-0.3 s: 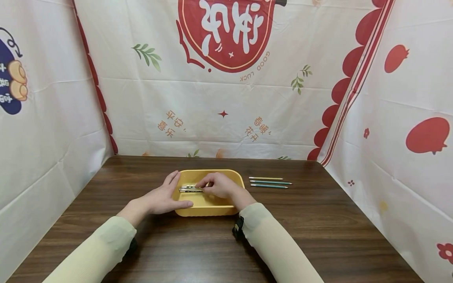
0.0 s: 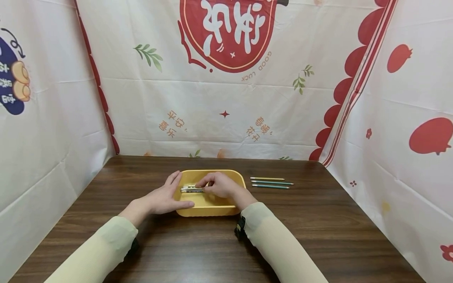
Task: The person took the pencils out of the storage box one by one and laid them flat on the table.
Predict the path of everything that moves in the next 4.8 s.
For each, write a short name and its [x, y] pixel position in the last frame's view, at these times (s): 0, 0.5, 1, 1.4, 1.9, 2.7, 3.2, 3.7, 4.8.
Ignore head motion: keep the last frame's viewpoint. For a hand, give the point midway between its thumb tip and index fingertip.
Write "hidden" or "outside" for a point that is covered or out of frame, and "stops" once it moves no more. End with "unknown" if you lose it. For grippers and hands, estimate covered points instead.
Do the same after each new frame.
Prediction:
yellow wooden pencil: [205, 189] [206, 180] [221, 174] [243, 178] [262, 181] [277, 187] [278, 193] stops
right hand: [207, 189] [209, 180] [224, 175] [244, 178] [263, 180] [278, 187] [280, 192] [278, 192] [277, 190]

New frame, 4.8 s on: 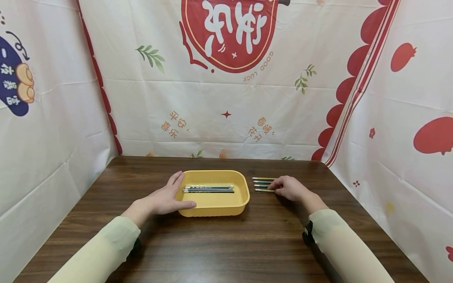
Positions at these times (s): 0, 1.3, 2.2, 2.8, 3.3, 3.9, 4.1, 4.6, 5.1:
right hand: [279, 190] [265, 183] [237, 178] [216, 179] [210, 181] [211, 189] stops

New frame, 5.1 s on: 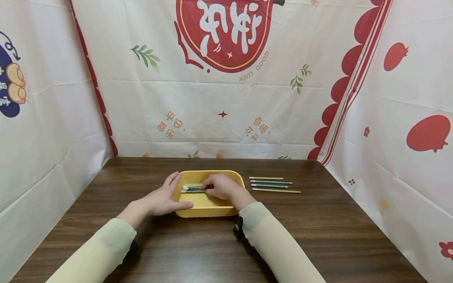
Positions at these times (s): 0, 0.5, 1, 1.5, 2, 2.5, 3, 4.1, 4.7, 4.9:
black pencil: [205, 190] [205, 190] [206, 188] [206, 188] [205, 182] [210, 177] [227, 176] [266, 180] [275, 184] [276, 187]
right hand: [211, 191] [211, 190] [210, 189] [209, 187] [208, 183] [213, 176] [230, 176] [269, 180] [278, 185] [278, 186]

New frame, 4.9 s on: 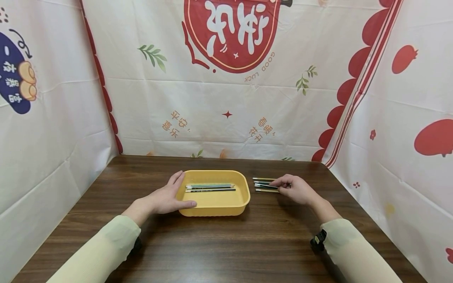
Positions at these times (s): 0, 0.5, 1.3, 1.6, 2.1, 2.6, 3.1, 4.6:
right hand: [282, 187] [282, 189] [282, 194] [283, 195] [283, 195] [282, 194] [276, 187] [218, 184]

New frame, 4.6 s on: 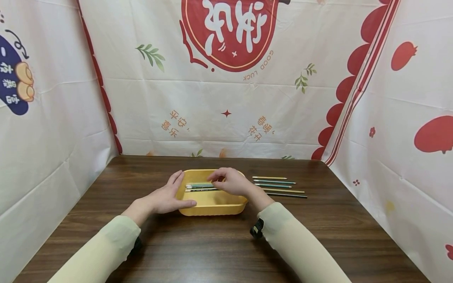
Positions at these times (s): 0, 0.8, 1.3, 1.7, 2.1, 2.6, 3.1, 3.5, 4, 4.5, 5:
right hand: [218, 183] [209, 184] [211, 190] [213, 191] [213, 191] [213, 192] [213, 193] [213, 193] [211, 191] [210, 190] [208, 186]

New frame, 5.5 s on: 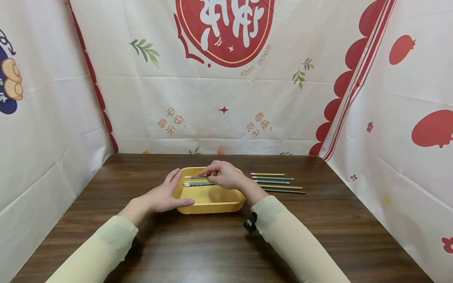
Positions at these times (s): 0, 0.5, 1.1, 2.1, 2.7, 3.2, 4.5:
dark green patterned pencil: [210, 177] [232, 176] [258, 182] [279, 188] [280, 196] stops
right hand: [211, 178] [233, 177] [259, 182] [281, 186] [280, 195] [279, 194] [258, 176]

